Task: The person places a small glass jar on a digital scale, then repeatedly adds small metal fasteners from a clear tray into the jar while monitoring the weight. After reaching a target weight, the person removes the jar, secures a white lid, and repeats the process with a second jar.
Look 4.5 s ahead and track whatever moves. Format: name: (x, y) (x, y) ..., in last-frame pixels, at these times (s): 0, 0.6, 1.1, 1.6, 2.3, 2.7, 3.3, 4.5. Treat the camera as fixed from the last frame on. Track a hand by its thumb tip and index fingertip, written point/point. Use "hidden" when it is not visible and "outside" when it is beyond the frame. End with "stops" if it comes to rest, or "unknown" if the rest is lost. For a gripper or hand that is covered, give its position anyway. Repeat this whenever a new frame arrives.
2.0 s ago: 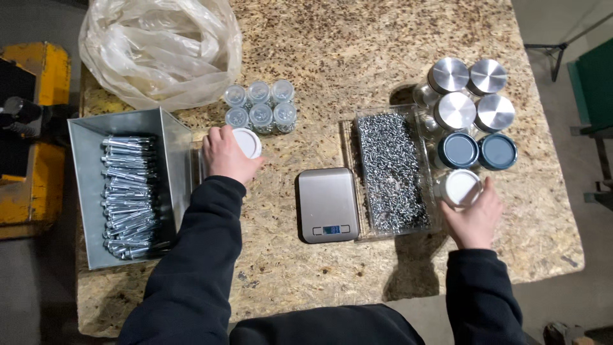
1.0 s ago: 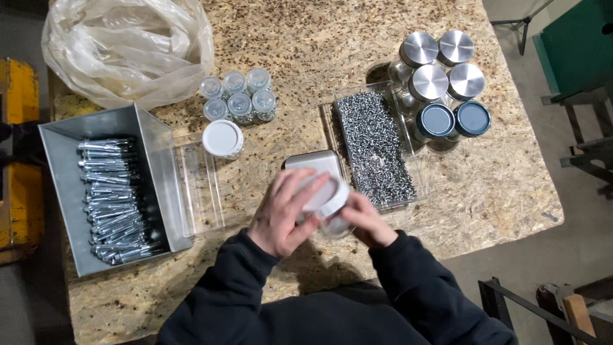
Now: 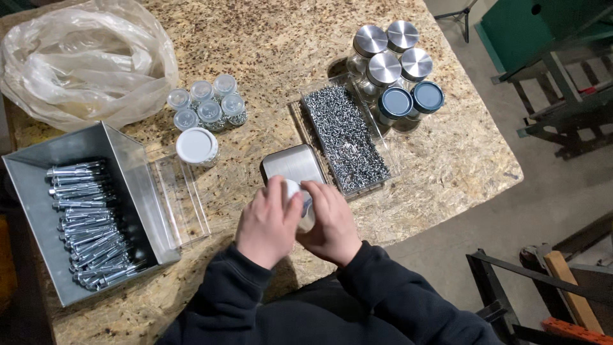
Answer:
small clear glass jar: (306, 212) (318, 191) (298, 172) stops
white jar lid: (290, 194) (240, 204) stops
left hand: (298, 197)/(285, 185) (262, 215)/(230, 193) (256, 221)/(233, 203) (290, 230)/(296, 211) (283, 235)/(277, 242) stops
right hand: (301, 225)/(302, 184) (301, 213)/(320, 174) (292, 192)/(306, 154) (338, 185)/(354, 144) (383, 188)/(389, 170) (380, 185)/(384, 171) (360, 176)/(356, 157) (366, 164)/(362, 163)

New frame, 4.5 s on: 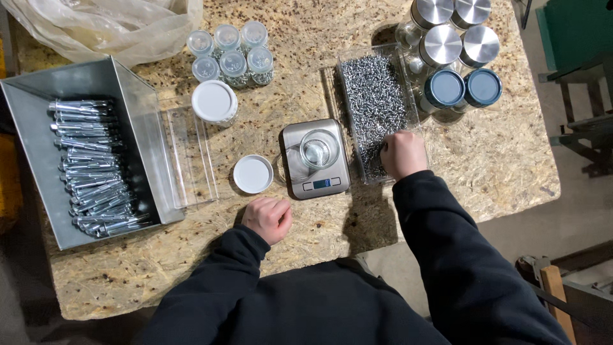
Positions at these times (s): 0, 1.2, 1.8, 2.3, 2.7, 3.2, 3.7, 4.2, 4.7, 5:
pinch of small metal fasteners: (385, 148) (308, 149) (316, 151) (316, 151) (316, 151) (316, 151) (316, 151) hidden hidden hidden
pinch of small metal fasteners: hidden hidden hidden hidden hidden (381, 150) (388, 126) (310, 148) (306, 152) hidden
left hand: (288, 208)/(282, 217) (287, 210)/(284, 211) (287, 208)/(282, 213) (288, 205)/(281, 213) (287, 205)/(281, 212) (286, 204)/(280, 212) (285, 203)/(278, 212) (285, 207)/(283, 204) stops
right hand: (391, 149)/(385, 147) (312, 148)/(311, 155) (352, 144)/(345, 133) (379, 172)/(387, 147) (378, 170)/(379, 155) (383, 157)/(381, 151) (380, 131)/(382, 122) (312, 153)/(307, 147) (313, 157)/(310, 154) (316, 147)/(314, 152)

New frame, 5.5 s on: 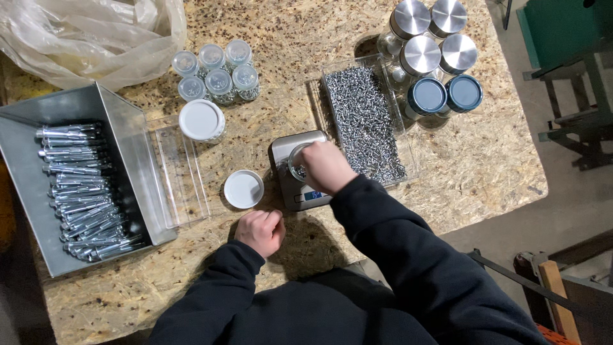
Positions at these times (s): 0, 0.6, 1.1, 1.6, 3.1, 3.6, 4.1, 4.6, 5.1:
pinch of small metal fasteners: hidden hidden hidden (366, 156) (299, 164) (299, 163) (301, 165) hidden hidden
right hand: (312, 165)/(306, 169) (362, 178)/(367, 140) (366, 171)/(357, 161) (366, 162)/(366, 158) (302, 166)/(300, 168) (301, 169)/(301, 169) (302, 169)/(299, 167) (366, 178)/(380, 154) (370, 171)/(349, 148)

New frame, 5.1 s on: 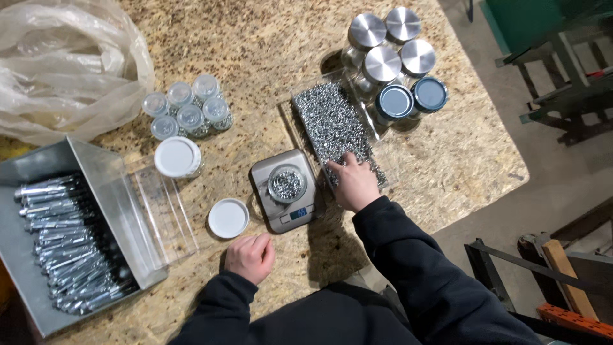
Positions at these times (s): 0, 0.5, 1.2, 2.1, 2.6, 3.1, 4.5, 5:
pinch of small metal fasteners: hidden (339, 174) (350, 153) (280, 186) hidden hidden hidden hidden
pinch of small metal fasteners: hidden hidden hidden hidden hidden hidden (350, 135) (282, 181)
right hand: (349, 181)/(327, 162) (352, 179)/(340, 174) (342, 162)/(341, 155) (283, 187)/(276, 188) (334, 159)/(319, 127) (323, 159)/(317, 142) (341, 141)/(339, 134) (283, 188)/(278, 186)

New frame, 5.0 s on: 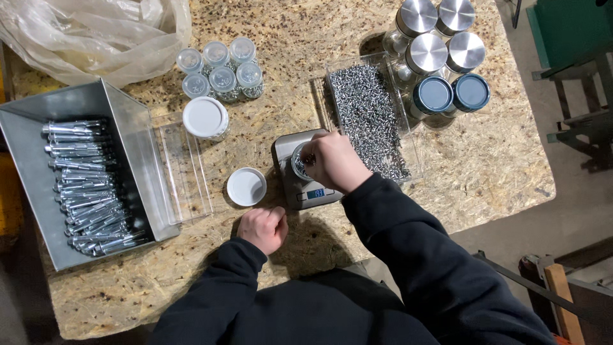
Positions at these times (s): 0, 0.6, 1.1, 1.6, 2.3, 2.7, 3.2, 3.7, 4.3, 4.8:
pinch of small metal fasteners: hidden hidden hidden hidden (364, 166) (362, 165) (368, 160) (348, 141) (302, 164) hidden
right hand: (308, 166)/(304, 163) (305, 166)/(304, 167) (349, 142)/(342, 127) (367, 156)/(350, 136) (373, 176)/(359, 164) (367, 171)/(359, 164) (370, 166)/(366, 163) (348, 149)/(345, 142) (307, 169)/(303, 167) (321, 161)/(310, 155)

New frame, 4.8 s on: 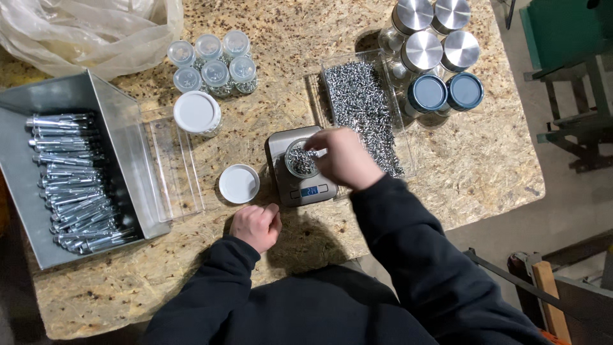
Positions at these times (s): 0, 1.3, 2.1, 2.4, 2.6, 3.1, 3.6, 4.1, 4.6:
pinch of small metal fasteners: hidden (364, 156) (350, 140) (299, 155) (301, 158) (302, 157) hidden hidden hidden
right hand: (317, 158)/(306, 152) (366, 163)/(364, 159) (342, 148)/(343, 134) (303, 162)/(298, 157) (303, 163)/(298, 159) (306, 161)/(297, 158) (361, 174)/(372, 140) (361, 177)/(360, 164) (362, 169)/(361, 161)

